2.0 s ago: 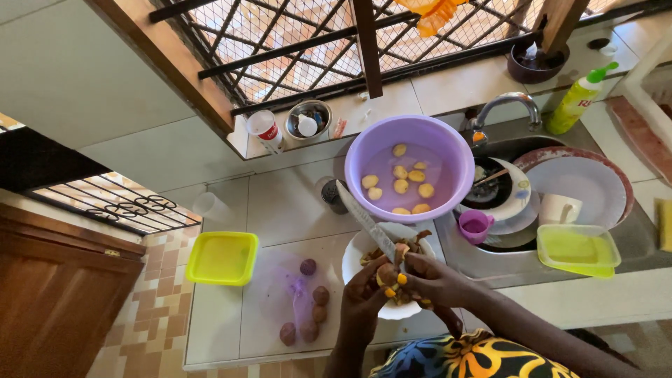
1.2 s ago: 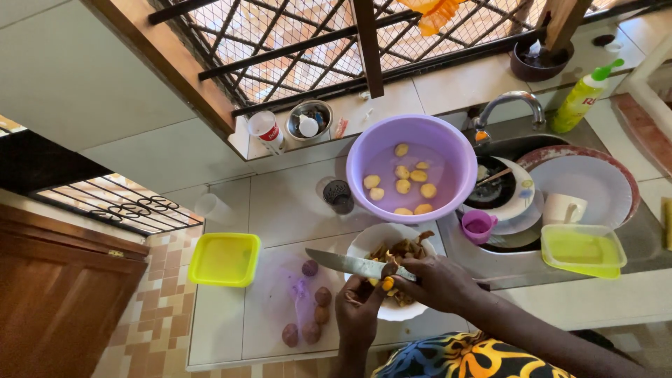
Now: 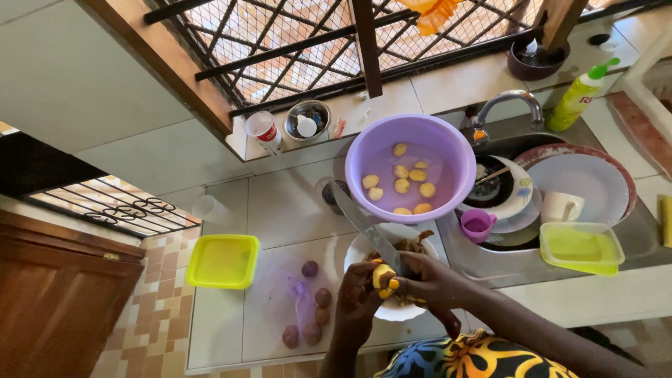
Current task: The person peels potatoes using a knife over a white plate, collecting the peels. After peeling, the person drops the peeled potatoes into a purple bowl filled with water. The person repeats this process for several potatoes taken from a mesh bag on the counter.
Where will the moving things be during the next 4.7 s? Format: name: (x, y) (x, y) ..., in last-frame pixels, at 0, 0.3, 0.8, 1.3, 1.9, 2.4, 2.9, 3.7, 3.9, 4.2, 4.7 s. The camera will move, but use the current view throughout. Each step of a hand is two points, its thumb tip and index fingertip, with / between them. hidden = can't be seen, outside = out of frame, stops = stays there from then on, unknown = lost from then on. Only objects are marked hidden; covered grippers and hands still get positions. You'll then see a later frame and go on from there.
large kitchen knife: (386, 250) (379, 254) (384, 246) (385, 253) (376, 256) (385, 247) (382, 253) (381, 255) (382, 254) (381, 252) (389, 236)
left hand: (388, 291)/(376, 269) (388, 284)/(376, 266) (392, 283)/(378, 257) (388, 272)/(375, 256) (386, 288)/(375, 271) (386, 286)/(378, 259) (392, 283)/(378, 266) (396, 283)/(386, 258) (386, 282)/(387, 257) (395, 284)/(379, 264) (391, 277)/(381, 262)
right hand: (389, 281)/(381, 275) (390, 273)/(384, 279) (394, 274)/(385, 261) (402, 258)/(400, 280) (388, 277)/(384, 280) (392, 278)/(386, 275) (395, 274)/(381, 279) (393, 274)/(385, 282) (398, 274)/(385, 281) (396, 274)/(387, 280) (400, 267)/(396, 269)

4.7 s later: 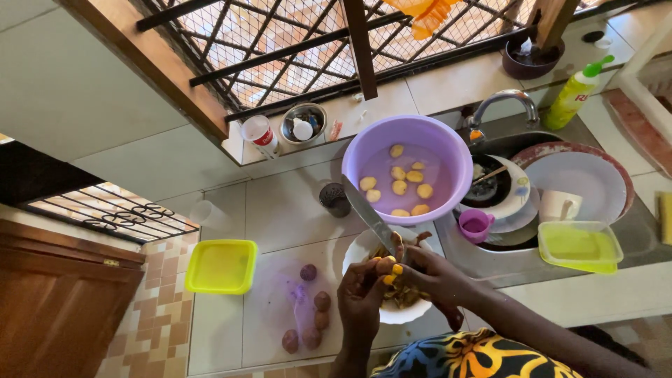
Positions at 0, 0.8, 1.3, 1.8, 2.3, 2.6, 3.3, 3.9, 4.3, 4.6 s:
large kitchen knife: (386, 237) (387, 247) (379, 251) (389, 252) (388, 254) (380, 259) (386, 255) (379, 254) (378, 264) (394, 247)
small potato: (385, 267) (388, 275) (377, 270) (376, 269) (387, 279) (384, 279) (389, 281) (385, 281) (383, 281) (371, 265)
left hand: (389, 278)/(378, 264) (389, 284)/(385, 263) (391, 275)/(373, 259) (372, 279)/(369, 259) (392, 293)/(383, 261) (382, 290)/(386, 261) (396, 294)/(391, 270) (396, 292)/(386, 270) (395, 288)/(386, 274) (373, 277)/(366, 253)
right hand: (397, 268)/(394, 270) (398, 281)/(390, 277) (392, 271)/(392, 278) (402, 252)/(389, 264) (395, 287)/(387, 258) (394, 284)/(384, 274) (399, 287)/(389, 286) (400, 287)/(397, 275) (395, 283)/(394, 292) (408, 247)/(393, 268)

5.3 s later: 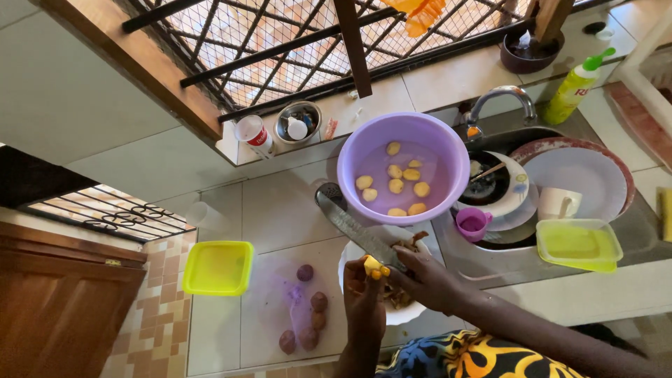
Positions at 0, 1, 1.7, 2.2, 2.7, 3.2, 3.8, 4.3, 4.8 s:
large kitchen knife: (379, 250) (402, 256) (403, 261) (422, 237) (441, 250) (414, 263) (415, 282) (424, 292) (423, 285)
small potato: (373, 266) (391, 283) (399, 285) (368, 211) (402, 186) stops
purple mesh bag: (295, 303) (295, 303) (295, 303) (295, 303) (295, 303) (298, 303) (313, 303) (309, 290) (297, 295)
left hand: (376, 273)/(368, 264) (377, 265)/(387, 269) (384, 269)/(384, 276) (352, 210)/(362, 203) (262, 320)/(265, 314) (305, 317)/(305, 309) (304, 294)/(311, 292) (308, 272)/(305, 272) (294, 283)/(301, 279)
right hand: (387, 270)/(394, 273) (414, 285)/(420, 282) (416, 281)/(428, 286) (422, 265)/(428, 267) (442, 279)/(449, 290) (414, 289)/(417, 296) (415, 310)/(418, 320) (426, 323)/(427, 332) (433, 313)/(428, 324)

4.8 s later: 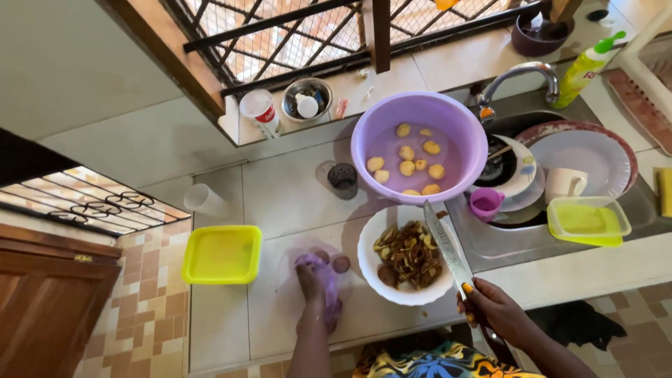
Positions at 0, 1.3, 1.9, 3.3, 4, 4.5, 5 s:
large kitchen knife: (454, 260) (416, 216) (411, 220) (414, 230) (410, 231) (424, 229) (412, 231)
small potato: (319, 258) (428, 248) (422, 249) (416, 253) (414, 255) (425, 256) (418, 256)
purple mesh bag: (318, 278) (332, 290) stops
left hand: (314, 266)/(321, 261) (440, 269)/(419, 230) (433, 262)/(417, 236) (423, 258)/(408, 241) (423, 263)/(403, 242) (432, 271)/(416, 242) (423, 265)/(403, 238)
right hand: (466, 286)/(460, 298) (435, 256)/(415, 233) (430, 258)/(427, 249) (434, 252)/(416, 256) (430, 254)/(414, 245) (437, 265)/(417, 252) (432, 249)/(418, 259)

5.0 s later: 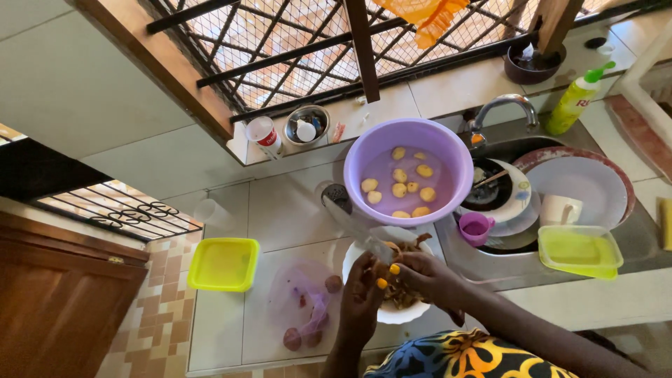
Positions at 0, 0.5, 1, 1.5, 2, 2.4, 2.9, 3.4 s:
right hand: (393, 267)/(383, 275) (395, 275)/(397, 282) (392, 280)/(385, 264) (388, 265)/(374, 266) (389, 267)/(377, 271) (395, 279)/(377, 266) (393, 273)/(386, 279) (394, 273)/(397, 278)

